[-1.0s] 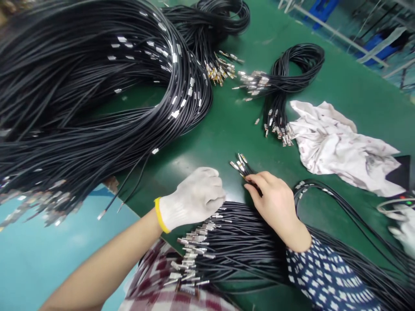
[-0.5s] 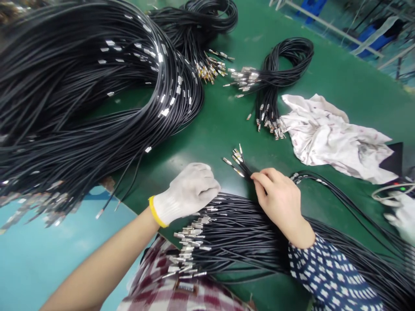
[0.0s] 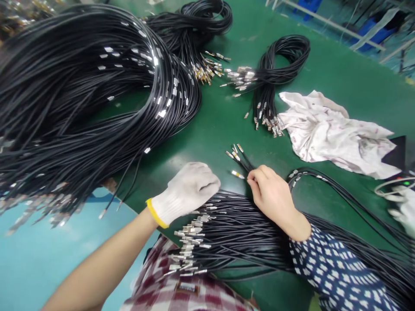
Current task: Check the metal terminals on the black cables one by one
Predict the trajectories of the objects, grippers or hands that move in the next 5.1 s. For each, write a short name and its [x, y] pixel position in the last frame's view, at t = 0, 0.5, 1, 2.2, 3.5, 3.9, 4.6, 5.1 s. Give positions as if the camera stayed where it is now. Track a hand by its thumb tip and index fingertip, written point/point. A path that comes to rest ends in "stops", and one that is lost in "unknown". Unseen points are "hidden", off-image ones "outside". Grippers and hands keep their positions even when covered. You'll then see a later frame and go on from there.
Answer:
black cable with metal terminal: [241, 177] [242, 185] [233, 180] [231, 177] hidden hidden hidden hidden
black cable with metal terminal: hidden hidden hidden hidden [234, 169] [228, 180] [229, 172] [226, 170]
left hand: [218, 180]/[217, 188] [230, 177]/[223, 188] [227, 174]/[225, 183] [228, 172]/[225, 184] [216, 157]/[217, 164] [217, 159]/[221, 160] [223, 166]/[223, 176] [219, 166]/[217, 178]
right hand: [251, 177]/[250, 180] [252, 182]/[248, 180] [236, 181]/[234, 189] [232, 178]/[233, 192] [237, 172]/[237, 171] [231, 173]/[237, 170] [230, 173]/[229, 182] [226, 171]/[228, 182]

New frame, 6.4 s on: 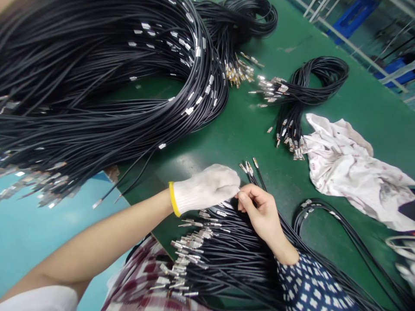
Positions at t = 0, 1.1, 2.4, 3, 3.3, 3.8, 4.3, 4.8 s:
black cable with metal terminal: hidden hidden [241, 185] [240, 187] [237, 187] [235, 189] [238, 188] [225, 195]
right hand: [238, 191]/[240, 204] [257, 184]/[257, 184] [245, 186]/[246, 187] [244, 192]/[242, 193] [239, 188]/[235, 193] [235, 190]/[235, 205] [237, 191]/[234, 203] [230, 197]/[225, 204]

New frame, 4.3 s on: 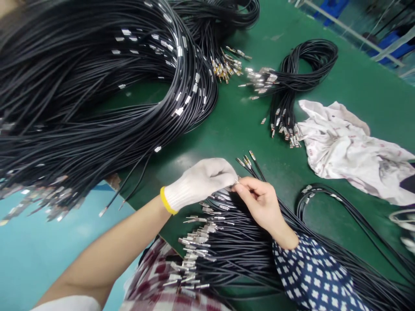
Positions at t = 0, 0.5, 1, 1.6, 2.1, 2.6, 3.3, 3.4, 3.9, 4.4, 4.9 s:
black cable with metal terminal: [236, 181] [224, 189] [235, 181] [258, 183] [258, 183] [254, 180] stops
left hand: [232, 176]/[235, 183] [230, 167]/[231, 176] [231, 173]/[230, 184] [256, 182]/[260, 181] [256, 182]/[261, 184] [253, 182]/[257, 178] [251, 181]/[255, 176] [252, 181]/[255, 176] [253, 180]/[255, 175] stops
right hand: [235, 184]/[234, 196] [229, 191]/[225, 198] [234, 185]/[234, 198] [257, 186]/[251, 204] [256, 184]/[251, 206] [256, 183]/[251, 206] [254, 185]/[249, 204] [254, 185]/[249, 203] [256, 184]/[249, 202] [252, 185]/[245, 202] [248, 185]/[242, 201]

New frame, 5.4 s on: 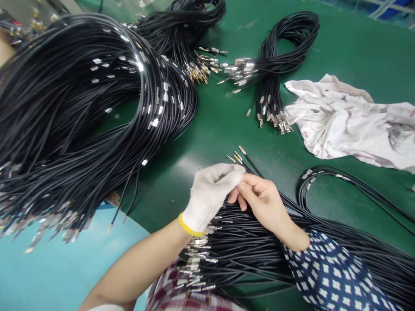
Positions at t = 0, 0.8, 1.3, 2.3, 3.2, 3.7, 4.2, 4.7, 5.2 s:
black cable with metal terminal: hidden hidden hidden hidden hidden [236, 161] [235, 171] [230, 172] [231, 174]
left hand: [240, 171]/[242, 172] [242, 170]/[244, 171] [242, 170]/[244, 172] [240, 169]/[244, 176] [217, 172]/[224, 166] [223, 191]/[219, 199] [224, 165]/[228, 171] [224, 166]/[227, 178] [226, 169]/[225, 180]
right hand: [234, 181]/[231, 200] [234, 179]/[233, 197] [234, 177]/[233, 196] [235, 177]/[235, 198] [221, 203]/[217, 194] [240, 166]/[239, 162] [241, 172]/[238, 176] [229, 173]/[230, 182] [231, 174]/[232, 184]

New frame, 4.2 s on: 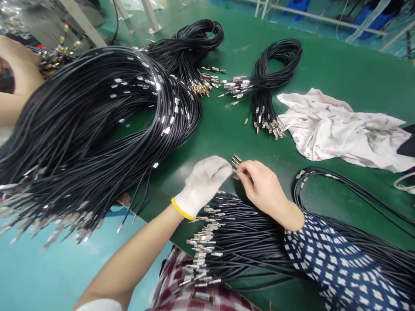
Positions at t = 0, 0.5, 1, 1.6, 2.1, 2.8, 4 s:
left hand: [226, 167]/[230, 172] [227, 167]/[229, 177] [229, 170]/[228, 179] [229, 170]/[229, 178] [230, 168]/[227, 179] [216, 162]/[221, 165] [226, 169]/[225, 182]
right hand: [241, 173]/[238, 176] [231, 173]/[232, 181] [232, 173]/[234, 182] [233, 170]/[237, 183] [234, 170]/[236, 182] [244, 170]/[245, 174] [230, 177]/[231, 188]

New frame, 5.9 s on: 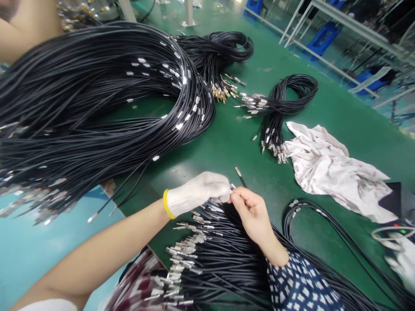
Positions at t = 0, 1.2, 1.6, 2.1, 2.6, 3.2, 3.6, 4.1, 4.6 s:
black cable with metal terminal: [241, 177] [241, 177] [241, 177] [241, 177] [241, 177] [241, 177] [241, 177] [241, 179] [232, 189]
left hand: [231, 190]/[222, 199] [223, 180]/[222, 184] [228, 185]/[226, 195] [231, 189]/[225, 200] [234, 189]/[226, 203] [236, 190]/[224, 201] [235, 188]/[225, 200] [221, 174]/[221, 185] [228, 181]/[226, 191]
right hand: [231, 192]/[229, 205] [239, 193]/[238, 197] [233, 194]/[231, 201] [232, 193]/[229, 207] [231, 192]/[231, 208] [233, 192]/[231, 209] [235, 191]/[230, 206] [244, 186]/[247, 189] [235, 194]/[235, 199]

